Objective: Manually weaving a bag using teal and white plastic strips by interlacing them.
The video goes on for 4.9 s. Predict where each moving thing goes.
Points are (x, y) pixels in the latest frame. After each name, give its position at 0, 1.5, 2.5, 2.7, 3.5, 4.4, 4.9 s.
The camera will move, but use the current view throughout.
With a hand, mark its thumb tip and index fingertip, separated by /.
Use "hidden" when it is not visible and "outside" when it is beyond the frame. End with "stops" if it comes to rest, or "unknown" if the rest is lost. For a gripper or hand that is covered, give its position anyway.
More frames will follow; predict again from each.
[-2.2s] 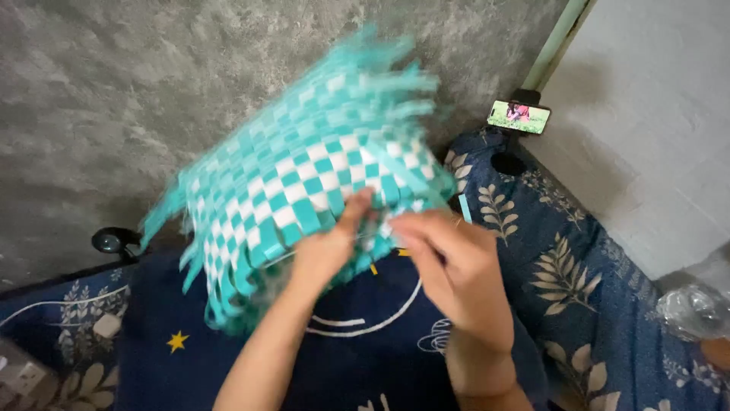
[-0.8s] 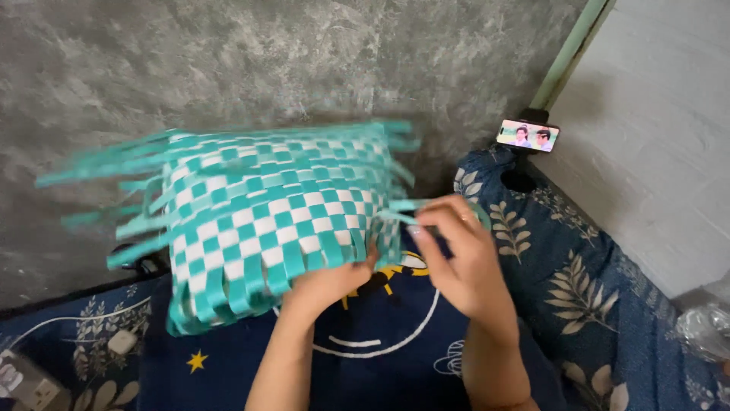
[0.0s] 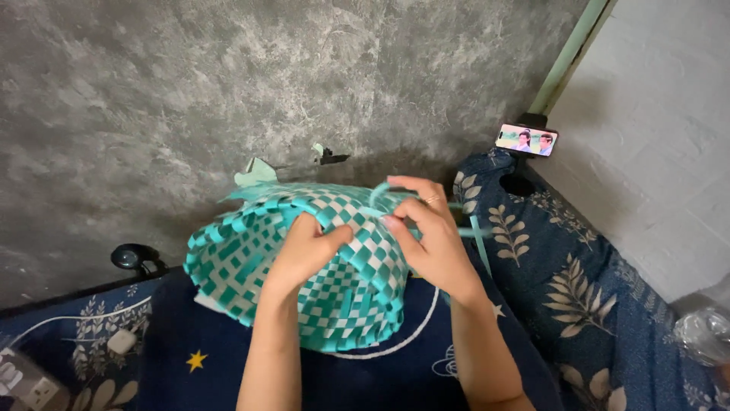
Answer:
teal and white woven bag: (302, 260) (317, 170) (313, 176) (314, 175) (316, 169) (324, 179) (322, 175)
light teal plastic strip: (381, 196) (361, 308) (375, 325) (378, 325) (361, 328) (387, 323) (381, 259)
left hand: (348, 241)/(341, 251) (329, 223)/(327, 237) (338, 241)/(327, 219) (343, 245)/(329, 222) (347, 249)/(332, 221) (355, 266)/(353, 234) (348, 259)/(345, 233)
right hand: (387, 218)/(401, 230) (344, 242)/(344, 242) (357, 256)/(356, 264) (358, 251)/(363, 265) (355, 249)/(353, 264) (362, 251)/(361, 251) (402, 235)/(408, 242)

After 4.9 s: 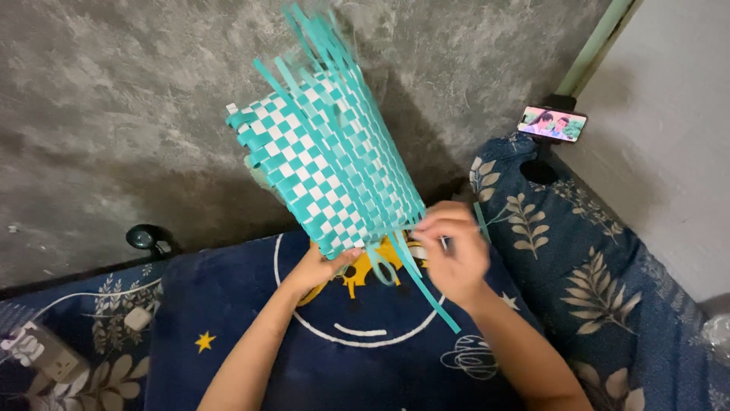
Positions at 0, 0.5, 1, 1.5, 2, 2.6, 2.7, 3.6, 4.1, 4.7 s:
light teal plastic strip: (390, 256) (462, 238) (455, 252) (367, 208) (376, 235) (446, 312) (441, 299) (382, 227) (390, 258) (403, 280)
right hand: (414, 231)/(420, 238) (586, 246)/(602, 258) (576, 217)/(608, 196) (389, 222)/(381, 225) (372, 237)/(359, 243) (373, 233)/(362, 231) (389, 235)/(375, 238) (393, 232)/(384, 241) (371, 238)/(369, 246) (370, 243)/(372, 255)

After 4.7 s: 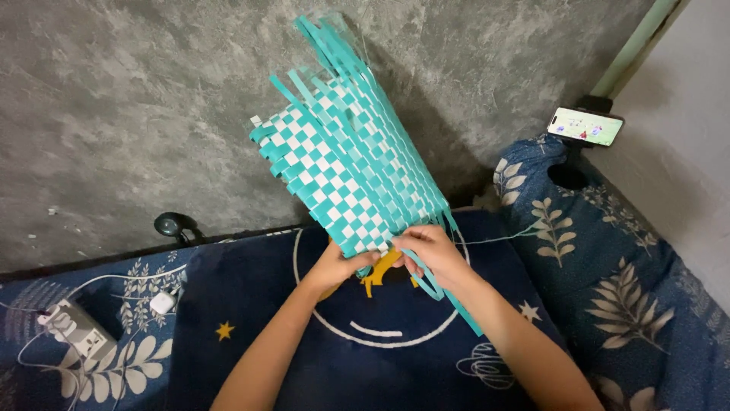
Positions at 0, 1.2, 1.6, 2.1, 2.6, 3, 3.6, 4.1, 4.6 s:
light teal plastic strip: (424, 281) (425, 287) (425, 291) (425, 284) (423, 284) (421, 289) (426, 266) (436, 274) (427, 268)
left hand: (377, 253)/(376, 221) (378, 262)/(377, 228) (381, 260)/(378, 219) (379, 241)/(369, 214) (377, 236)/(369, 214) (383, 242)/(376, 220) (384, 237)/(373, 214) stops
right hand: (392, 241)/(393, 253) (396, 245)/(402, 255) (394, 242)/(394, 252) (396, 240)/(401, 253) (391, 236)/(396, 251) (392, 235)/(390, 246) (401, 238)/(399, 247) (404, 245)/(408, 254) (398, 235)/(400, 247)

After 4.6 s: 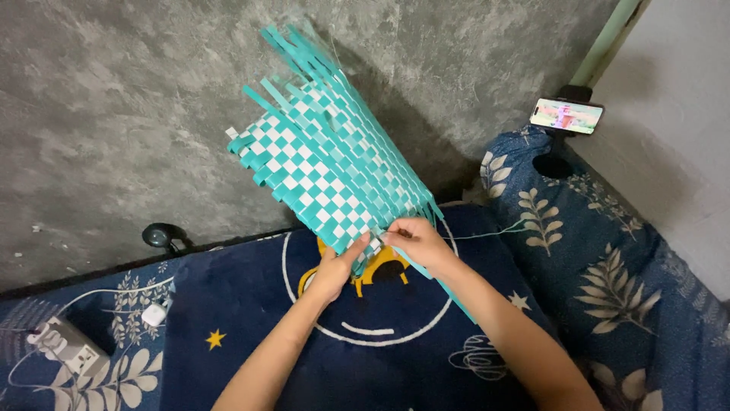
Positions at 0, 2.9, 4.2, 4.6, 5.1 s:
teal and white woven bag: (332, 168) (334, 166) (343, 167) (361, 147) (349, 158)
light teal plastic strip: (415, 265) (438, 280) (391, 208) (408, 199) (389, 226)
left hand: (367, 236)/(359, 219) (349, 226)/(341, 200) (352, 226)/(350, 226) (362, 217)/(356, 223) (358, 212)/(352, 207)
right hand: (386, 234)/(388, 245) (540, 374)/(539, 358) (408, 267)/(388, 266) (429, 234)/(411, 229) (430, 212)/(411, 216)

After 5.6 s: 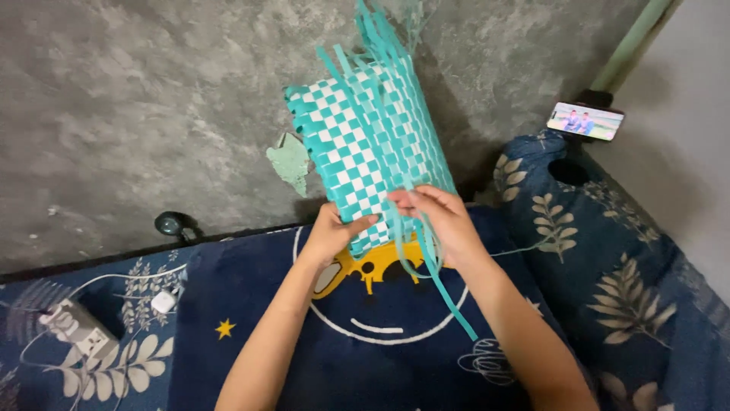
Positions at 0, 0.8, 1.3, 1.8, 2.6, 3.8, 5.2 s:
teal and white woven bag: (370, 153) (374, 157) (374, 154) (374, 152) (373, 156) (378, 159) (381, 163)
light teal plastic strip: (415, 260) (421, 287) (403, 290) (395, 290) (415, 284) (528, 239) (480, 198)
left hand: (380, 215)/(377, 217) (382, 228)/(387, 216) (386, 215)/(387, 189) (384, 216)/(385, 196) (391, 224)/(397, 206) (400, 244)/(390, 241) (401, 253)/(407, 209)
right hand: (407, 190)/(398, 202) (400, 215)/(399, 236) (398, 209)/(398, 230) (396, 210)/(394, 233) (405, 221)/(410, 233) (677, 256)/(683, 265) (553, 200)/(535, 202)

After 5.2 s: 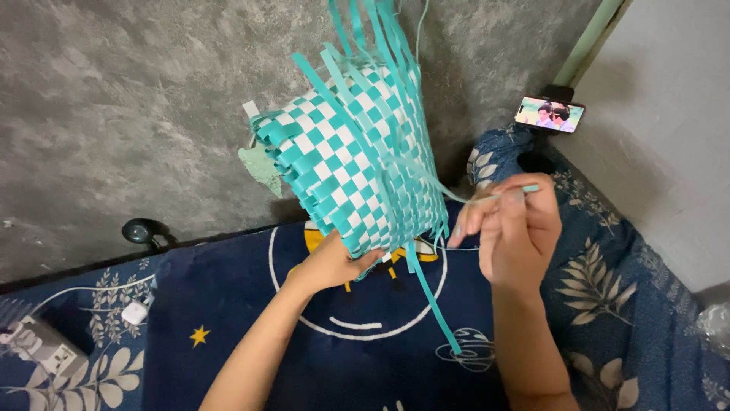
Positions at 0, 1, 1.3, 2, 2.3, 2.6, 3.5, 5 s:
light teal plastic strip: (449, 193) (402, 216) (412, 208) (410, 207) (395, 256) (399, 246) (441, 269) (418, 283)
left hand: (378, 251)/(382, 207) (377, 253)/(379, 209) (378, 255)/(381, 211) (381, 255)/(384, 211) (377, 256)/(381, 213) (382, 257)/(387, 223) (382, 253)/(388, 208) (374, 239)/(361, 197)
right hand: (518, 193)/(501, 195) (404, 261)/(397, 264) (451, 218)/(440, 212) (424, 215)/(417, 214) (409, 265)/(397, 271) (412, 268)/(397, 274) (397, 214)/(395, 230) (392, 228)/(402, 246)

